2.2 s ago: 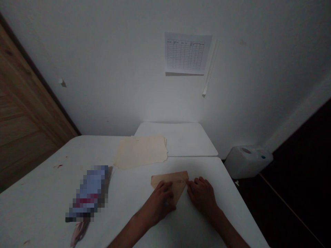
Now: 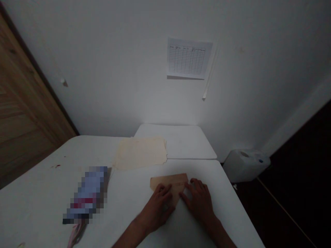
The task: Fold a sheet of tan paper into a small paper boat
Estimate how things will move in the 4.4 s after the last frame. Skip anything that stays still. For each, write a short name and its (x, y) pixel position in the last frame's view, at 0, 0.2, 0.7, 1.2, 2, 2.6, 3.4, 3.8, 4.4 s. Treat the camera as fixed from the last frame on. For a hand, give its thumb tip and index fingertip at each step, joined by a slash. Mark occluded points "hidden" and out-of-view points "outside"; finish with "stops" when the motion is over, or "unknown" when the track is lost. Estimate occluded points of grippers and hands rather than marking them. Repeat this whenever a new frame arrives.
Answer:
left hand: (172, 208)/(174, 204) (168, 200)/(173, 203) (166, 187)/(169, 187) (163, 187)/(166, 178) (162, 187)/(162, 184) (160, 189)/(163, 191) (158, 197)/(165, 193) (157, 197)/(165, 193) (170, 196)/(171, 190)
right hand: (183, 193)/(185, 185) (182, 189)/(185, 186) (179, 188)/(176, 173) (179, 191)/(175, 173) (179, 191)/(178, 180) (180, 185)/(177, 186) (174, 194)/(169, 190) (176, 193)/(171, 189) (184, 193)/(177, 190)

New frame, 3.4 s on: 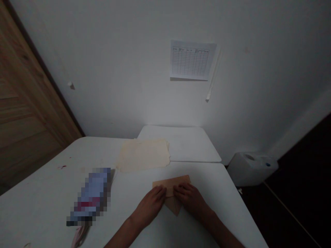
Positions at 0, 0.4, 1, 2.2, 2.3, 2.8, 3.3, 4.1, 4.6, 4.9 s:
left hand: (161, 200)/(168, 197) (160, 201)/(168, 196) (173, 199)/(174, 194) (169, 200)/(175, 192) (170, 200)/(175, 192) (169, 201)/(175, 193) (169, 202)/(175, 193) (155, 206)/(161, 195) (161, 209)/(166, 192) (157, 211)/(160, 193)
right hand: (177, 198)/(172, 193) (179, 197)/(174, 192) (187, 197)/(181, 193) (191, 198)/(185, 188) (192, 198)/(185, 188) (191, 196)/(190, 187) (180, 194)/(174, 188) (180, 194)/(174, 188) (186, 195)/(179, 187) (193, 194)/(188, 187)

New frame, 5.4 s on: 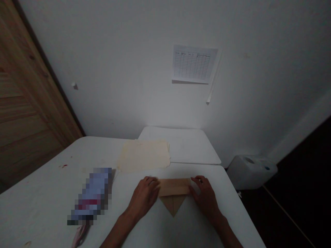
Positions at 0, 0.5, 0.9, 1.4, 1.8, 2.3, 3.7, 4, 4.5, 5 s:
folded tan paper sheet: (174, 193) (172, 194) (173, 200) (174, 183) (173, 192) (173, 192) (173, 187) stops
left hand: (158, 188)/(162, 185) (162, 192)/(165, 182) (162, 192)/(161, 193) (161, 186)/(165, 187) (162, 201)/(165, 204) (159, 205)/(167, 199) (165, 188)/(164, 193) stops
right hand: (191, 186)/(191, 178) (181, 194)/(179, 180) (183, 190)/(182, 189) (185, 185)/(181, 186) (186, 200)/(181, 200) (186, 203)/(180, 200) (185, 189)/(185, 190) (184, 188)/(185, 190) (181, 193)/(178, 193) (176, 202)/(171, 195)

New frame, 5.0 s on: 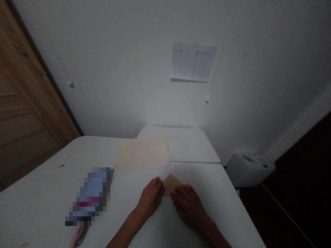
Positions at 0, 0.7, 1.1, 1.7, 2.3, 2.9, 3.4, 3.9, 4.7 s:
left hand: (163, 187)/(163, 190) (163, 187)/(164, 190) (163, 187)/(163, 190) (163, 187)/(163, 191) (163, 187)/(164, 190) (163, 207)/(172, 197) (155, 206)/(162, 196) (146, 207)/(150, 198) (161, 209)/(169, 191)
right hand: (176, 201)/(170, 194) (181, 201)/(176, 195) (189, 199)/(184, 196) (195, 198)/(191, 195) (177, 203)/(171, 194) (178, 202)/(171, 194) (178, 203)/(171, 194) (178, 203)/(171, 194) (179, 207)/(178, 189)

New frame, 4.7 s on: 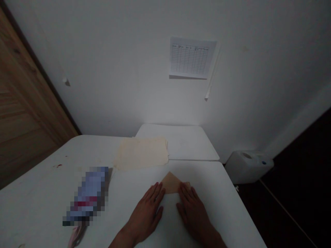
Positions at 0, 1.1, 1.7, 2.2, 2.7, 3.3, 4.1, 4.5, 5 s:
left hand: (160, 208)/(167, 189) (161, 190)/(165, 188) (158, 189)/(161, 186) (157, 199)/(162, 198) (156, 201)/(163, 198) (162, 202)/(165, 207) (159, 197)/(160, 202) (156, 208)/(164, 205) (152, 208)/(159, 201)
right hand: (178, 204)/(177, 187) (181, 185)/(178, 177) (182, 181)/(180, 179) (187, 189)/(181, 189) (175, 197)/(171, 191) (173, 197)/(170, 193) (169, 203)/(162, 202) (169, 203)/(164, 203) (170, 204)/(162, 201)

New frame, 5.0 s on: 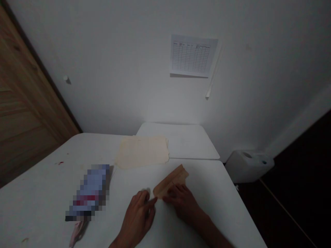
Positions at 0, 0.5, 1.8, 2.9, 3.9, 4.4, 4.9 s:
folded tan paper sheet: (171, 183) (170, 182) (171, 184) (167, 181) (164, 180) stops
left hand: (153, 206)/(160, 199) (152, 208)/(159, 200) (151, 207)/(157, 199) (168, 203)/(172, 199) (179, 194)/(182, 194) (180, 191)/(184, 190) (181, 187)/(180, 190)
right hand: (170, 202)/(162, 199) (168, 203)/(159, 196) (173, 207)/(168, 205) (180, 181)/(177, 175) (179, 182)/(178, 173) (185, 180)/(184, 173) (189, 194)/(183, 191)

